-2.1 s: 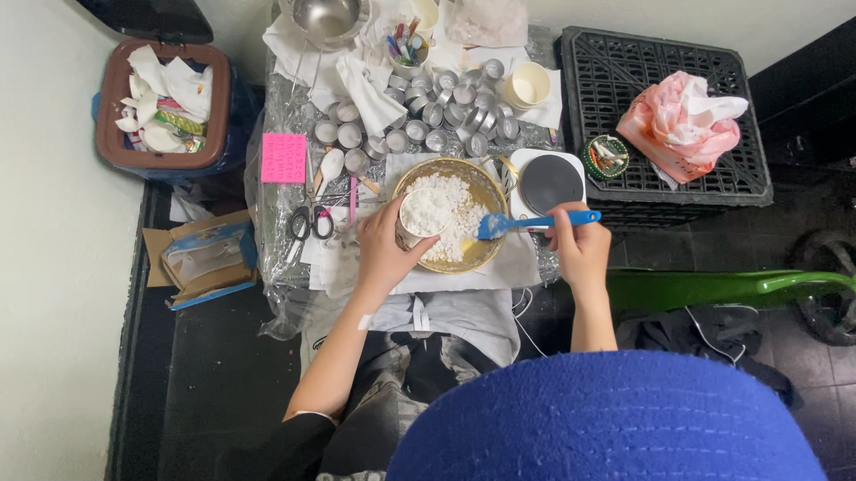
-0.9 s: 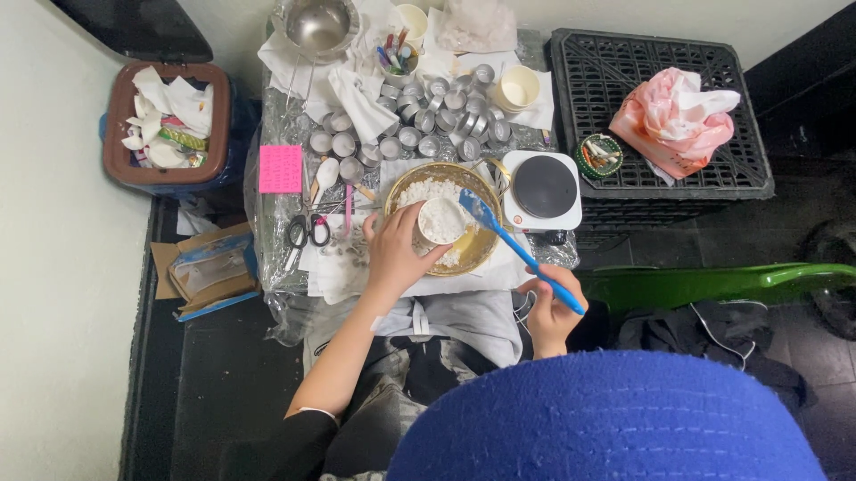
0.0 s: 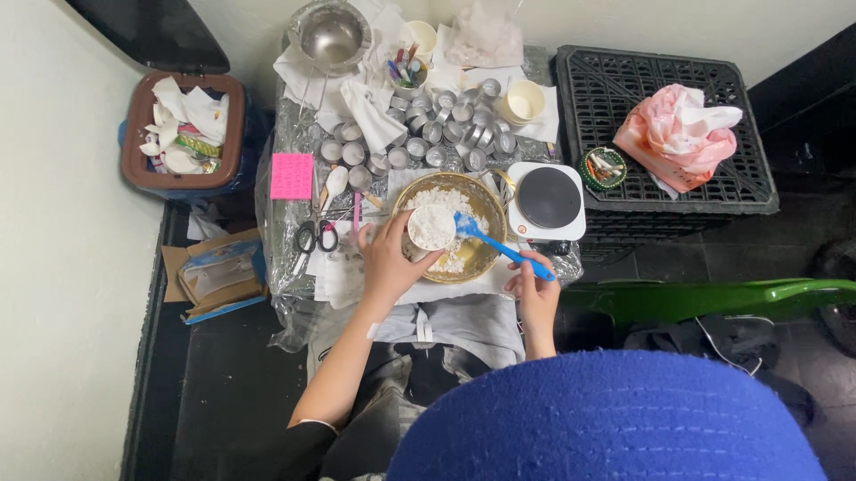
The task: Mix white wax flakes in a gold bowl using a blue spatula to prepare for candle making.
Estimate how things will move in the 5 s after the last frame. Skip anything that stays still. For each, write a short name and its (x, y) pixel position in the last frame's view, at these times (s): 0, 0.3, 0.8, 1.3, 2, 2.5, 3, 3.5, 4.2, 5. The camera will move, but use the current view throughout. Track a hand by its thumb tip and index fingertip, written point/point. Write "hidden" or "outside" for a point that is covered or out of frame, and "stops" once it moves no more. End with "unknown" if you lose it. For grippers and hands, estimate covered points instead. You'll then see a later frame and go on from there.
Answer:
blue spatula: (502, 247) (496, 239) (488, 239) (476, 225) (482, 191) (489, 222) (491, 228) (491, 227) (494, 225) (510, 222)
paper cup: (429, 230) (428, 231) (423, 225) (421, 221) (427, 183) (448, 144) (496, 67) (522, 72) stops
left hand: (443, 254)/(412, 212) (441, 254)/(409, 212) (435, 245)/(405, 204) (431, 244)/(405, 201) (433, 207)/(416, 162) (454, 167)/(438, 123) (504, 87)/(486, 49) (523, 90)/(513, 56) (511, 81)/(506, 61) (524, 119)/(512, 58)
right hand: (524, 264)/(523, 253) (511, 257)/(510, 246) (550, 266)/(560, 244) (499, 244)/(503, 229) (508, 206)/(515, 193) (512, 248)/(516, 238) (512, 255)/(517, 245) (512, 253)/(517, 246) (514, 252)/(519, 243) (548, 235)/(539, 232)

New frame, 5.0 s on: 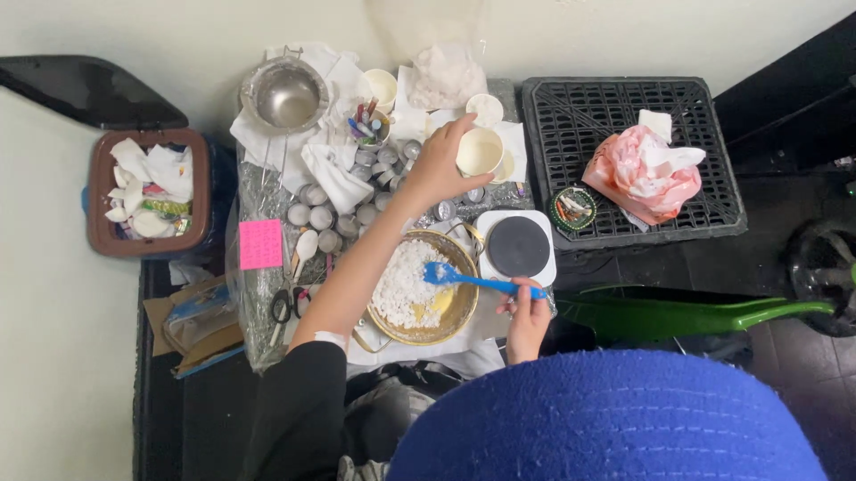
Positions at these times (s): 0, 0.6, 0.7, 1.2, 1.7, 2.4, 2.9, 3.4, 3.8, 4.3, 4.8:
blue spatula: (483, 282) (450, 288) (456, 294) (518, 314) (508, 311) (485, 309) (496, 339) (454, 314) (481, 302) (478, 335) (483, 322)
paper cup: (479, 152) (331, 340) (334, 342) (415, 312) (398, 311) (375, 321) (408, 321) (371, 318) (365, 320) (407, 312) (374, 306)
left hand: (490, 178)/(473, 114) (354, 356)/(301, 325) (357, 359)/(296, 323) (433, 333)/(392, 282) (421, 329)/(378, 288) (400, 339)/(353, 306) (428, 342)/(390, 297) (393, 335)/(347, 297) (388, 337)/(341, 298) (427, 333)/(384, 281) (399, 321)/(349, 285)
right hand: (524, 288)/(515, 283) (479, 289)/(470, 285) (487, 297)/(479, 292) (569, 337)/(559, 328) (546, 336)/(544, 327) (537, 325)/(528, 320) (546, 372)/(545, 360) (480, 320)/(476, 314) (530, 322)/(522, 316) (516, 372)/(517, 362) (524, 320)/(517, 318)

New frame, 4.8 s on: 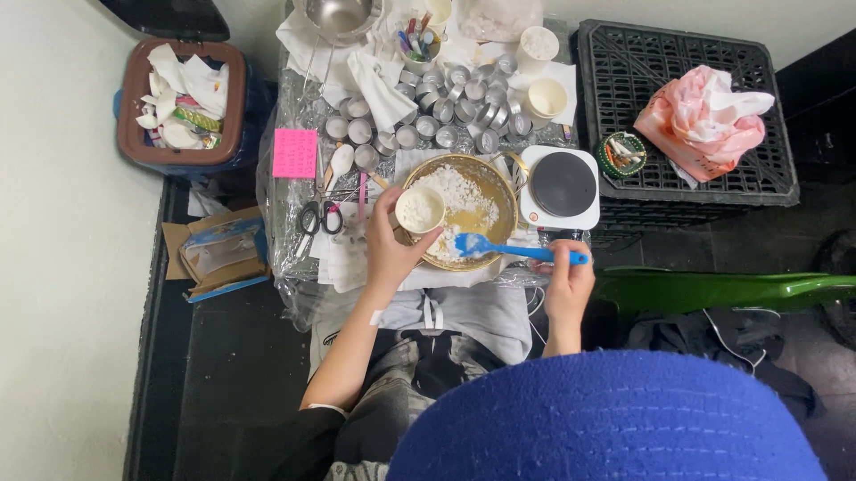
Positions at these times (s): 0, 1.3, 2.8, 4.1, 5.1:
blue spatula: (519, 250) (525, 225) (475, 238) (511, 217) (483, 213)
paper cup: (419, 212) (429, 221) (413, 222) (413, 221) (386, 215)
left hand: (441, 230)/(397, 189) (450, 244)/(408, 192) (435, 241)/(392, 191) (433, 240)/(388, 192) (409, 231)/(358, 187)
right hand: (561, 247)/(555, 247) (566, 254)/(565, 249) (507, 263)/(509, 254) (567, 234)/(552, 230) (516, 222)/(508, 217)

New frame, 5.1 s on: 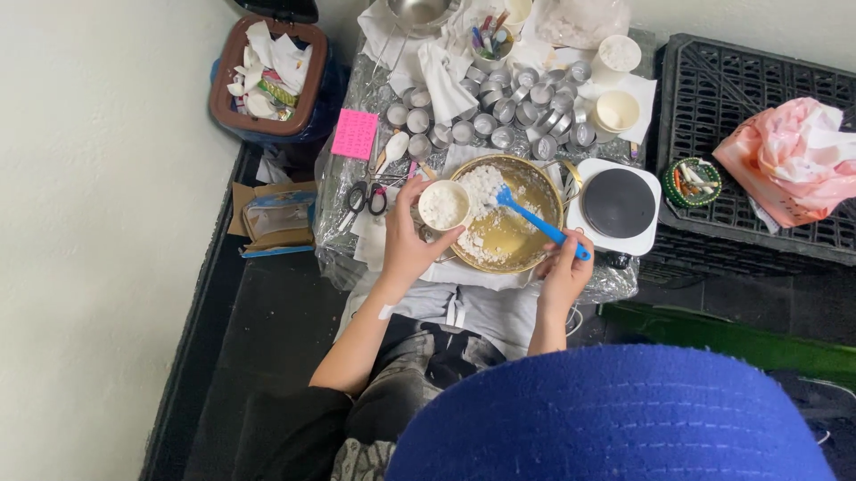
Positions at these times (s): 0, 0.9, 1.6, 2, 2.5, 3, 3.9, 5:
blue spatula: (540, 223) (575, 236) (533, 251) (567, 249) (542, 239) (583, 246) (525, 244) (578, 239)
paper cup: (443, 208) (467, 213) (449, 204) (448, 206) (444, 205) (469, 215) (462, 208) (464, 216)
left hand: (462, 228)/(421, 177) (484, 236)/(449, 180) (466, 227)/(427, 167) (466, 230)/(429, 169) (462, 227)/(425, 170) (484, 239)/(453, 181) (478, 231)/(443, 175) (480, 240)/(445, 184)
right hand: (574, 238)/(566, 232) (619, 269)/(615, 264) (579, 257)/(567, 257) (624, 271)/(608, 267) (587, 253)/(574, 250) (642, 285)/(628, 273) (561, 251)/(552, 251) (627, 263)/(617, 259)

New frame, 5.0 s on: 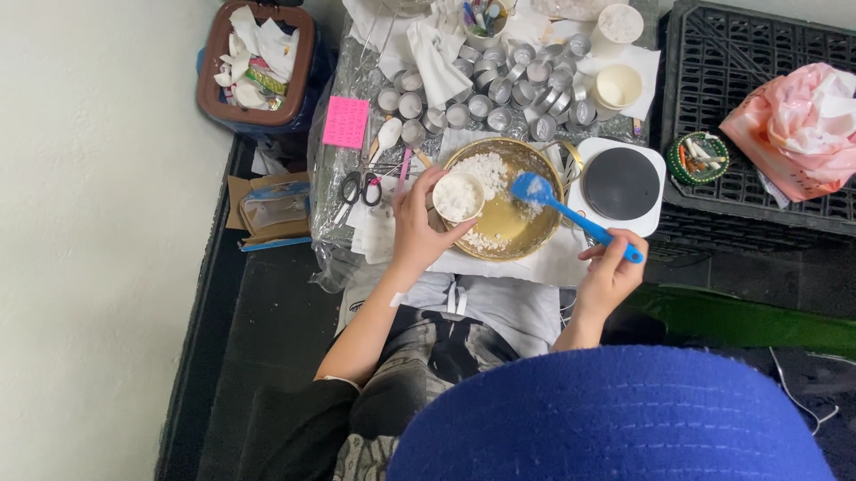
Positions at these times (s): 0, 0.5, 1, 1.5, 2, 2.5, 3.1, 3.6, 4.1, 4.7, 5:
blue spatula: (576, 218) (526, 215) (574, 226) (575, 221) (525, 209) (570, 219) (565, 225) (518, 221) (572, 215) (523, 206) (537, 208)
paper cup: (456, 200) (440, 194) (466, 201) (460, 202) (441, 193) (470, 203) (454, 197) (430, 189) (445, 194) (425, 189) (424, 190)
left hand: (474, 224)/(434, 168) (461, 215)/(415, 162) (481, 225)/(449, 171) (476, 227)/(442, 172) (462, 219)/(418, 162) (487, 228)/(455, 172) (472, 221)/(432, 165) (453, 213)/(405, 155) (465, 218)/(422, 164) (447, 212)/(399, 159) (446, 212)/(398, 162)
right hand: (628, 240)/(617, 236) (566, 228)/(555, 224) (628, 259)/(618, 248) (616, 249)/(611, 242) (559, 221)/(550, 215) (631, 255)/(619, 245) (607, 239)/(601, 236) (561, 235)/(548, 232) (630, 245)/(617, 237) (560, 211)/(550, 207) (587, 221)/(573, 215)

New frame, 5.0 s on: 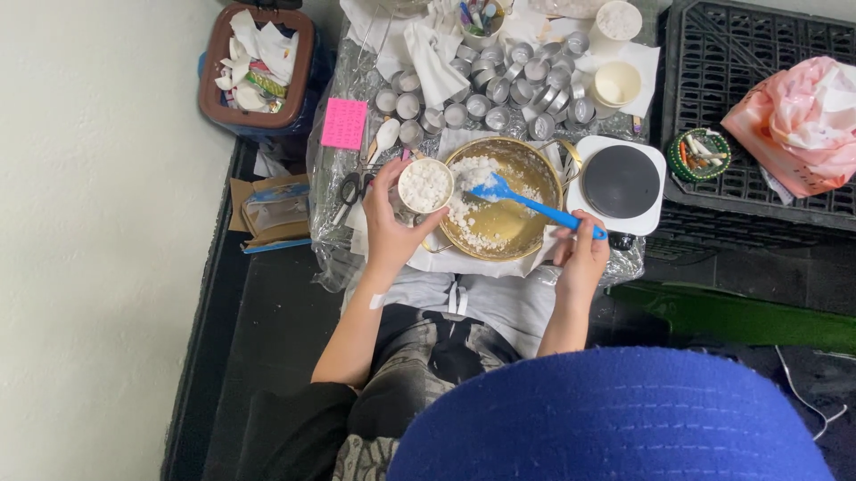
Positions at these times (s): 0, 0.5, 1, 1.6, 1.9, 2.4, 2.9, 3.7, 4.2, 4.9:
blue spatula: (538, 207) (549, 226) (570, 208) (526, 207) (562, 209) (556, 218) (546, 224) (524, 215) (565, 211) (609, 191)
paper cup: (424, 188) (470, 198) (451, 195) (423, 184) (442, 190) (466, 196) (467, 197) (443, 193) (446, 191) (475, 169)
left hand: (446, 211)/(397, 160) (486, 225)/(451, 163) (466, 218)/(430, 164) (443, 209)/(395, 151) (461, 213)/(421, 155) (484, 222)/(449, 163) (485, 222)/(453, 165) (461, 220)/(423, 164) (462, 217)/(428, 160) (488, 194)/(458, 133)
right hand: (588, 220)/(574, 214) (595, 263)/(594, 250) (613, 222)/(607, 215) (569, 209)/(556, 206) (617, 227)/(601, 219) (596, 254)/(592, 240) (584, 253)/(581, 240) (558, 222)/(548, 217) (627, 233)/(609, 225) (676, 178)/(658, 179)

